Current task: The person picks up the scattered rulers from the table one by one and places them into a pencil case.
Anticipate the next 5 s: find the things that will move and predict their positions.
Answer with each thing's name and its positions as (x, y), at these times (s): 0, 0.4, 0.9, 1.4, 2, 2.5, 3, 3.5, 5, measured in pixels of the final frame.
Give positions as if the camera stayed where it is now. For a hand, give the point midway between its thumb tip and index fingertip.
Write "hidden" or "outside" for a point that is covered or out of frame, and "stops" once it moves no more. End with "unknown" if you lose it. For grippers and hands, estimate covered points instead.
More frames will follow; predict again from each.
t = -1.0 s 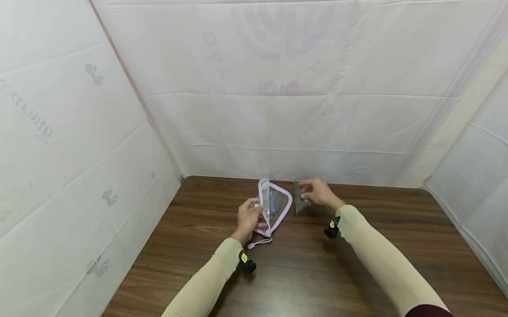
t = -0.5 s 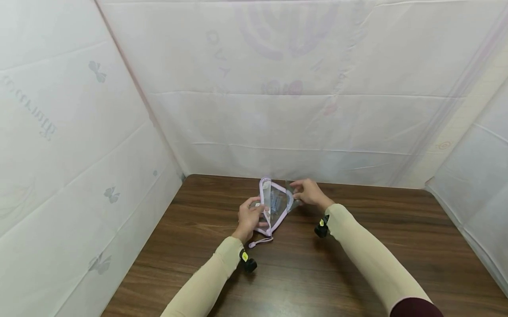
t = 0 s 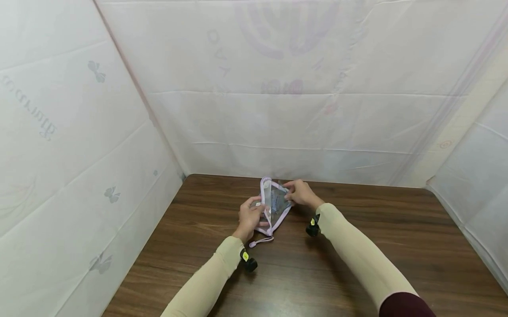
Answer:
gray transparent triangle ruler: (283, 198) (277, 199) (274, 199) (273, 198) (274, 199) (273, 200) stops
right hand: (278, 192) (271, 195) (268, 198) (267, 197) (267, 196) (267, 193) (269, 187) (273, 180) (314, 198)

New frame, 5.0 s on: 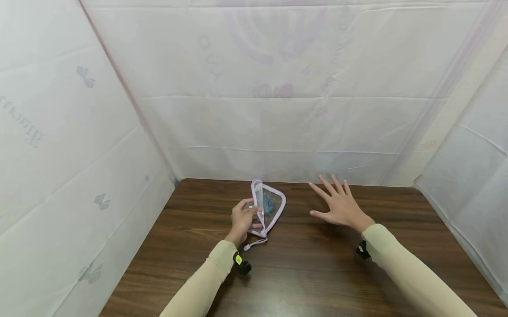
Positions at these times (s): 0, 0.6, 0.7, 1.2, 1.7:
right hand: (306, 199) (343, 202) (349, 203) (366, 203) (368, 202)

